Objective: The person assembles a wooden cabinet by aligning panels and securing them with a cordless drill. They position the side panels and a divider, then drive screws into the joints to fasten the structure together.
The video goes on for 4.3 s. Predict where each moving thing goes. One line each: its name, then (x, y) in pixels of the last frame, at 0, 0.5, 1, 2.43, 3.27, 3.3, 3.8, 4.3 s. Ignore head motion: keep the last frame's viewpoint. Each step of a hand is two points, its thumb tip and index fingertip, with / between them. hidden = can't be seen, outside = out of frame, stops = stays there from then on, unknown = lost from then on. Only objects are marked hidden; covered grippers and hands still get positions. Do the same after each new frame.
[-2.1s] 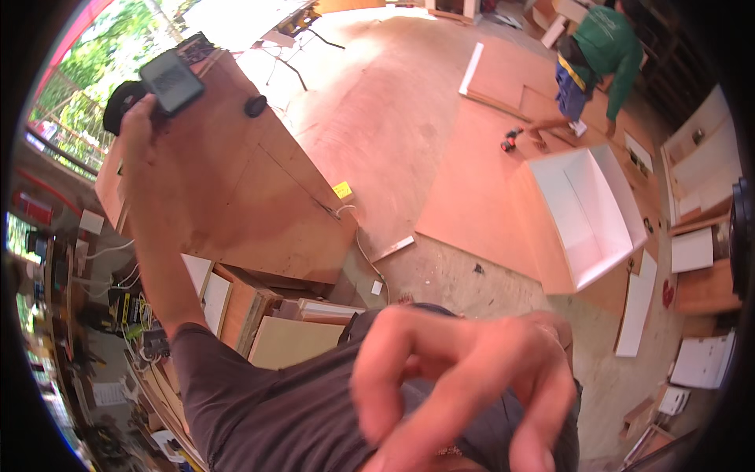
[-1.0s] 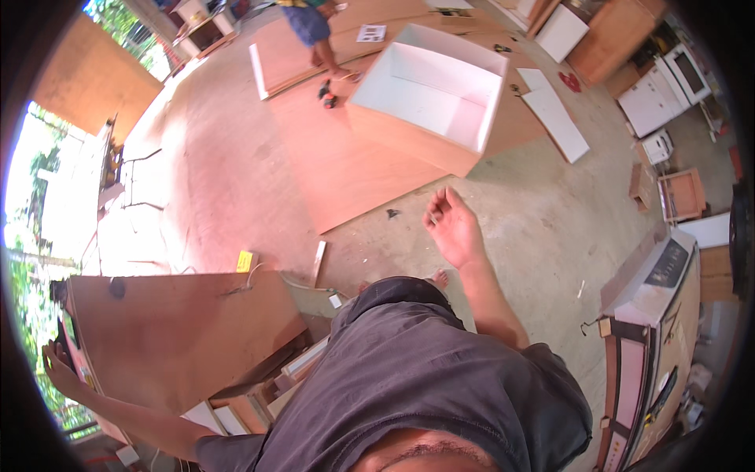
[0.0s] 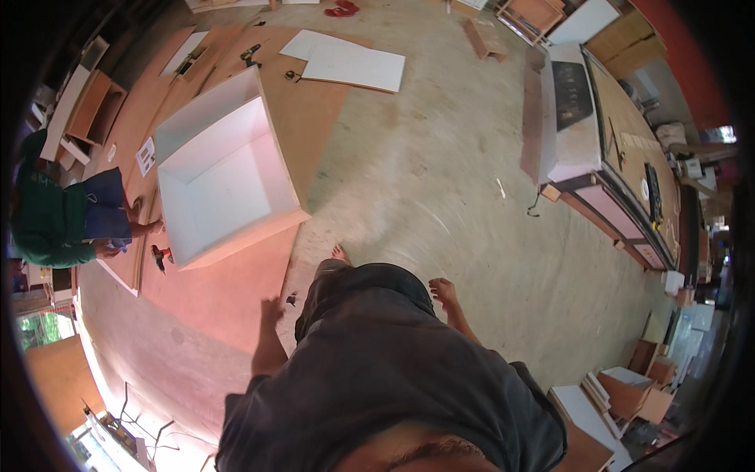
left hand: (275, 293)/(269, 293) (308, 168)/(305, 170) (320, 180)/(321, 187) (330, 32)/(337, 36) outside/(329, 10) outside/(332, 9) (309, 16)/(310, 22) (356, 100)/(364, 109)
right hand: (430, 277)/(427, 280) (443, 221)/(443, 225) (428, 57)/(429, 60) outside outside outside outside outside

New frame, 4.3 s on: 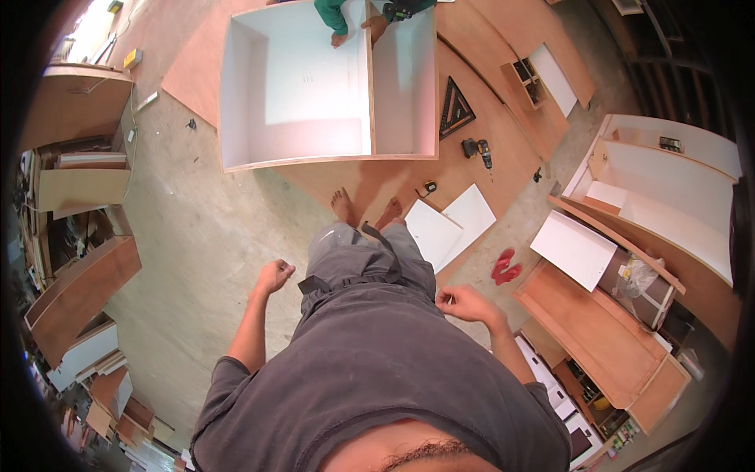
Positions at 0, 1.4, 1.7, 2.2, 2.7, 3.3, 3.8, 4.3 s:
left hand: (293, 268)/(286, 270) (368, 141)/(357, 150) (370, 148)/(359, 155) stops
right hand: (440, 304)/(441, 300) (380, 162)/(390, 154) stops

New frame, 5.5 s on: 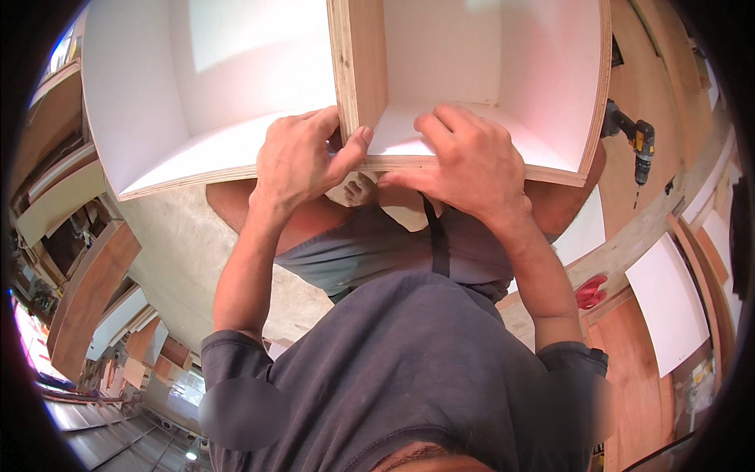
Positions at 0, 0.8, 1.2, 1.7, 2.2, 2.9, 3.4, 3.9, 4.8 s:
left hand: (366, 132)/(334, 142) (360, 147)/(335, 140) (360, 145)/(334, 139) (365, 148)/(338, 140) (369, 145)/(343, 143) (367, 144)/(343, 139) (367, 144)/(341, 135) (358, 130)/(342, 131) (352, 85)/(343, 112)
right hand: (392, 180)/(430, 135) (396, 176)/(434, 135) (396, 173)/(433, 136) (399, 173)/(434, 136) (397, 171)/(436, 136) (395, 172)/(436, 136) (399, 170)/(435, 134) (401, 167)/(434, 131) (399, 155)/(430, 110)

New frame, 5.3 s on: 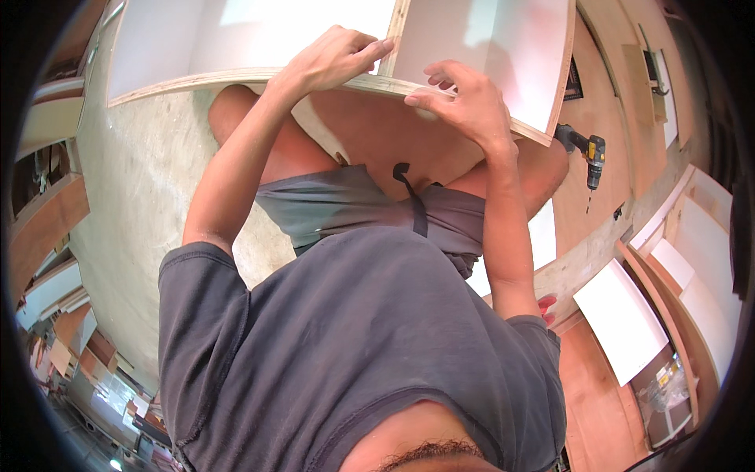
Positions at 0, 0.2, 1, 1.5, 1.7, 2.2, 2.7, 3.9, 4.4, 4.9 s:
left hand: (393, 43)/(365, 64) (392, 61)/(358, 67) (406, 81)/(379, 70) (400, 76)/(374, 63) (395, 77)/(370, 64) (393, 71)/(350, 64) (385, 77)/(353, 65) (416, 90)/(380, 76) (406, 112)/(381, 82) (394, 109)/(392, 87)
right hand: (410, 99)/(431, 75) (410, 93)/(435, 73) (435, 77)/(458, 85) (427, 73)/(435, 78) (460, 86)/(461, 82) (541, 125)/(540, 127) (536, 134)/(533, 133) (545, 68)/(548, 63) (433, 52)/(423, 34) (434, 69)/(411, 46)

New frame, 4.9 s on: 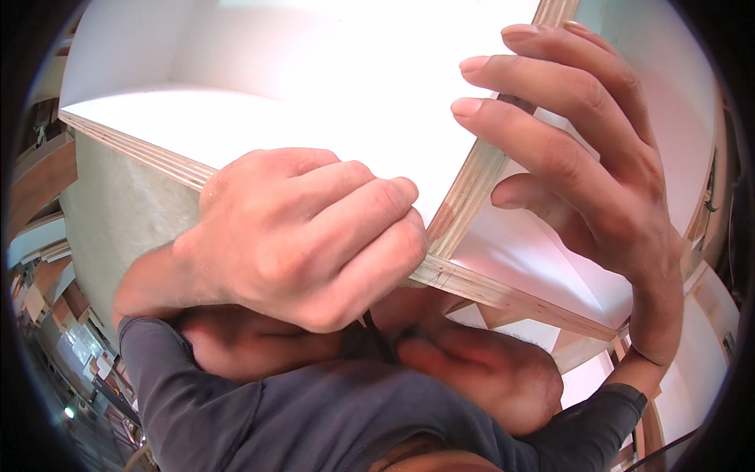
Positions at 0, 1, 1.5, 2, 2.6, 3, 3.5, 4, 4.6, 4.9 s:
white rectangular panel: (471, 334) (471, 334) (471, 334) (471, 334) (471, 334) (471, 334) (471, 334) (471, 334) (471, 334) (477, 369)
left hand: (387, 244)/(390, 201) (367, 241)/(380, 205) (377, 239)/(386, 208) (387, 244)/(375, 213) (375, 243)/(380, 212) (428, 256)/(379, 213) (438, 207)/(356, 170) (404, 178)/(341, 145) (430, 109)/(337, 117) (474, 129)/(359, 129)
right hand: (505, 185)/(468, 109) (514, 162)/(476, 93) (522, 159)/(481, 95) (522, 161)/(481, 94) (506, 172)/(476, 98) (490, 161)/(464, 104) (482, 139)/(469, 81) (523, 32)/outside (649, 236)/(652, 225) (478, 300)/(493, 297)

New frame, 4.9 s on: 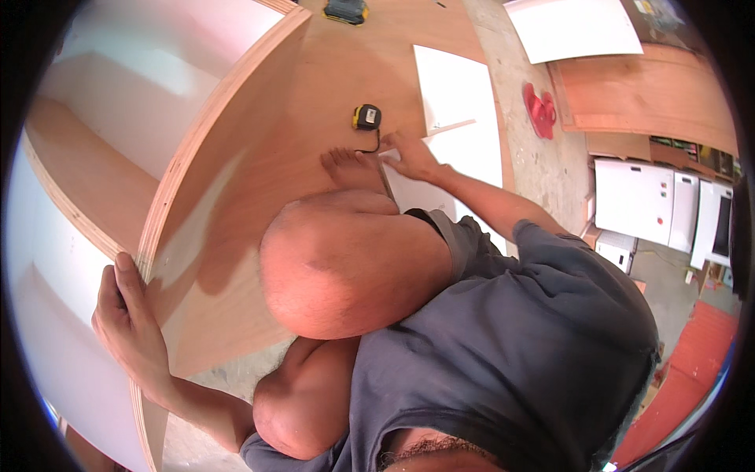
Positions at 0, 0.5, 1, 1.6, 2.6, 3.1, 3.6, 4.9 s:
black and yellow tape measure: (367, 117) (367, 117) (345, 75) hidden (310, 30) stops
grey and yellow cordless drill: (346, 11) (346, 11) (346, 11) outside outside stops
white rectangular panel: (454, 165) (472, 189) (468, 305) (468, 305) hidden hidden hidden hidden
left hand: (118, 248)/(137, 292) (121, 246)/(131, 290) (134, 247)/(139, 290) (134, 245)/(141, 287) (137, 342)/(157, 350) (155, 381)/(169, 383) (155, 389)/(160, 382) (145, 344)/(150, 347)
right hand: (383, 156)/(385, 139) (431, 138)/(438, 120) (345, 87)/(347, 63) outside outside outside outside outside

